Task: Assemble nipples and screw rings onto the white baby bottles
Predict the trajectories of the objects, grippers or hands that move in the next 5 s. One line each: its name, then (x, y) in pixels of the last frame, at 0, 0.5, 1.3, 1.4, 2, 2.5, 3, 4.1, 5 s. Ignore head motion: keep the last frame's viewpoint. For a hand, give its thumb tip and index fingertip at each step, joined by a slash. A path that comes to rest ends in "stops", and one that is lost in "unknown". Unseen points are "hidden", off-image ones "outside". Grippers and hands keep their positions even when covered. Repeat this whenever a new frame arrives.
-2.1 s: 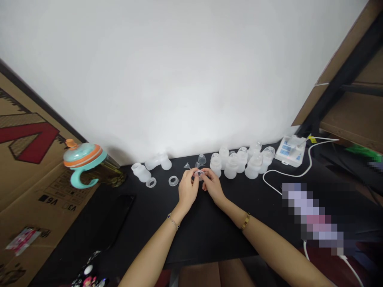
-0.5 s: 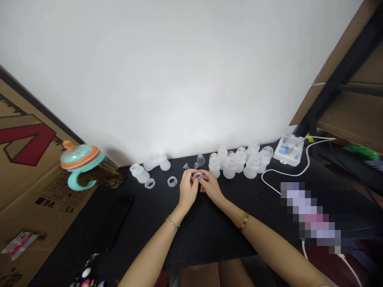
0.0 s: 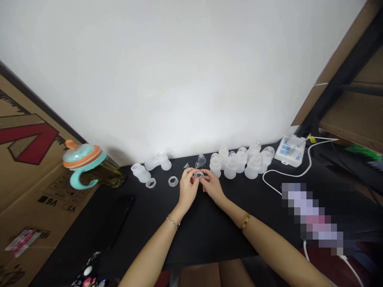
translucent screw ring with clear nipple: (199, 175) (198, 176) (198, 176) (198, 176) (198, 175) (198, 175) (197, 176) (199, 177) (198, 183)
right hand: (199, 177)/(198, 173) (199, 177)/(195, 171) (199, 178)/(196, 171) (200, 178)/(196, 171) (199, 175)/(193, 175) (198, 174)/(196, 181) (199, 175)/(195, 179) (199, 172)/(195, 171) (198, 188)/(197, 179)

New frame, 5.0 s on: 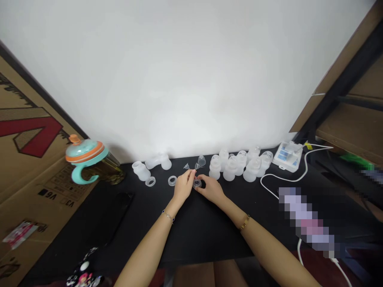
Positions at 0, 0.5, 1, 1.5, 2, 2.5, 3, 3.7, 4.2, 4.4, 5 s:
white baby bottle: (166, 162) (166, 162) (166, 162) (166, 162) (166, 162) (166, 162) (166, 164) (178, 172) (182, 174) (183, 175) (183, 206)
left hand: (194, 171)/(198, 175) (193, 173)/(196, 173) (168, 168)/(169, 174) (167, 173)/(168, 178) (172, 165)/(161, 154) (167, 164)/(161, 156) (166, 164)/(166, 161) (169, 163)/(169, 161) (172, 164)/(174, 162) (173, 163)/(175, 162) (185, 166)/(184, 170)
right hand: (197, 188)/(196, 180) (200, 185)/(197, 175) (199, 191)/(202, 196) (197, 192)/(201, 197) (197, 192)/(201, 197) (197, 192)/(201, 196) (197, 192)/(201, 196) (187, 195)/(190, 194) (190, 183)/(188, 187) (190, 183)/(190, 187) (185, 201)/(186, 189)

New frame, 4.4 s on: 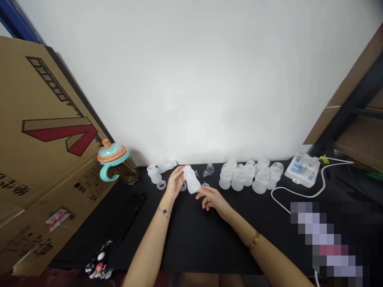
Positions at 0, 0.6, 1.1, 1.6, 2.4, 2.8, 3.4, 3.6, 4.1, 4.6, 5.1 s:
white baby bottle: (191, 180) (191, 211) (187, 215) (193, 198) (194, 180) (188, 176) (191, 179) (192, 181) (192, 182) (193, 181) (196, 182)
left hand: (183, 169)/(185, 168) (194, 172)/(193, 176) (195, 172)/(194, 177) (194, 171)/(195, 176) (192, 173)/(194, 171) (185, 170)/(187, 168) (188, 172)/(192, 172) (189, 172)/(194, 174) (190, 171)/(195, 173) (189, 171)/(196, 172) (197, 176)/(198, 173)
right hand: (198, 188)/(197, 193) (192, 206)/(194, 195) (197, 211)/(185, 206) (193, 208)/(195, 197) (204, 186)/(204, 183) (207, 187)/(205, 182) (206, 183)/(207, 185) (208, 180)/(209, 183) (210, 180)/(210, 183) stops

